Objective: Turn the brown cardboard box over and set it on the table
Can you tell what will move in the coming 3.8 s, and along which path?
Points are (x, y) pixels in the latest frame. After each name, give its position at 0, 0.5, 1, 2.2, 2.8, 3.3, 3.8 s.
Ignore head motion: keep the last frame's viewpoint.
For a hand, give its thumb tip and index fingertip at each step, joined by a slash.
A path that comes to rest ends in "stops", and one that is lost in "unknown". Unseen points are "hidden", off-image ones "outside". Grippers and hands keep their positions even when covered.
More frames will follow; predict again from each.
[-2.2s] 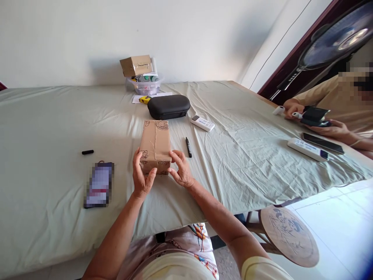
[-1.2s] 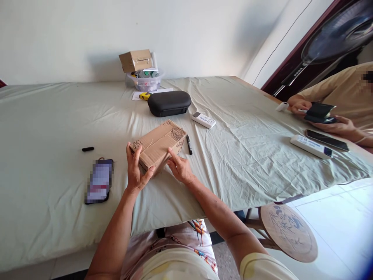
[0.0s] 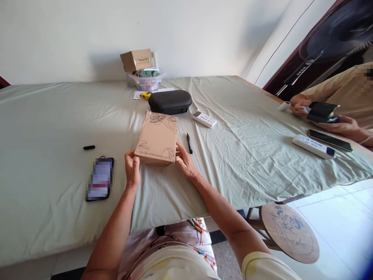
brown cardboard box with black scribbles: (157, 138) (156, 142) (157, 145) (152, 135) (157, 136) (151, 144) (155, 142)
left hand: (134, 158)/(136, 152) (149, 158)/(138, 147) (158, 167)/(135, 143) (147, 157)/(140, 151) (137, 165)/(138, 151) (139, 157)/(119, 145) (152, 162)/(150, 153)
right hand: (176, 158)/(174, 141) (174, 155)/(172, 142) (176, 159)/(183, 137) (166, 161)/(170, 144) (176, 162)/(177, 143) (159, 175)/(154, 162) (161, 167)/(156, 154)

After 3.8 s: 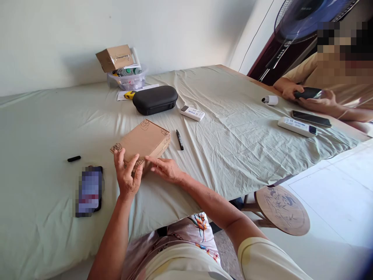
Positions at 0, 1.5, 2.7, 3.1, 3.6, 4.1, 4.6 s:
left hand: (141, 165)/(138, 155) (135, 163)/(136, 155) (140, 165)/(137, 154) (132, 164)/(136, 156) (130, 160)/(112, 150) (138, 163)/(122, 150) (124, 161)/(117, 152)
right hand: (152, 169)/(145, 156) (153, 167)/(148, 153) (146, 178)/(140, 161) (160, 156)/(158, 143) (162, 152)/(167, 150) (167, 155)/(166, 153) (169, 149)/(169, 138)

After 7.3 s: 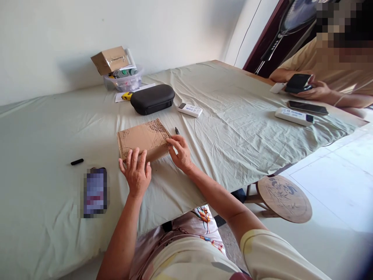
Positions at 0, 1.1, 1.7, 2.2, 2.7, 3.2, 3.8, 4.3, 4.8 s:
brown cardboard box with black scribbles: (144, 142) (141, 146) (138, 142) (139, 142) (141, 142) (142, 138) (140, 150) (134, 138) (134, 138)
left hand: (148, 162)/(145, 151) (140, 165)/(142, 158) (135, 160)/(129, 152) (135, 160)/(131, 153) (133, 161)/(123, 151) (143, 161)/(125, 149) (135, 175)/(115, 157) (136, 161)/(121, 153) (137, 162)/(122, 154)
right hand: (170, 146)/(165, 140) (168, 146)/(166, 143) (161, 160)/(160, 159) (162, 160)/(162, 159) (164, 157)/(163, 156) (163, 153)/(165, 152) (168, 157)/(166, 150) (160, 155)/(160, 150) (159, 157)/(159, 154)

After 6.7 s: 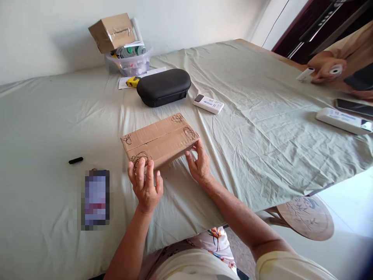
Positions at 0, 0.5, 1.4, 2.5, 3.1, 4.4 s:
brown cardboard box with black scribbles: (160, 143) (155, 143) (155, 143) (153, 141) (156, 146) (155, 153)
left hand: (158, 172)/(152, 161) (155, 170)/(143, 159) (147, 172)/(139, 159) (136, 169)/(126, 160) (136, 167)/(124, 157) (139, 172)/(126, 162)
right hand: (185, 153)/(196, 133) (180, 159)/(187, 138) (185, 152)/(187, 132) (183, 152)/(187, 135) (183, 152)/(186, 146) (176, 159)/(182, 151)

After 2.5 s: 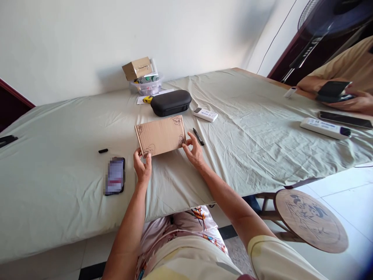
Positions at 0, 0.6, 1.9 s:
brown cardboard box with black scribbles: (161, 136) (163, 140) (162, 144)
right hand: (183, 144)/(186, 133) (182, 144)/(185, 141) (176, 147)/(181, 143)

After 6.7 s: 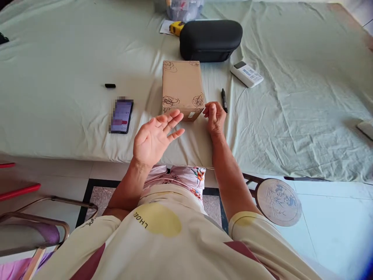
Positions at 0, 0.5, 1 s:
left hand: (155, 112)/(169, 120) (161, 111)/(171, 125) (168, 117)/(171, 127)

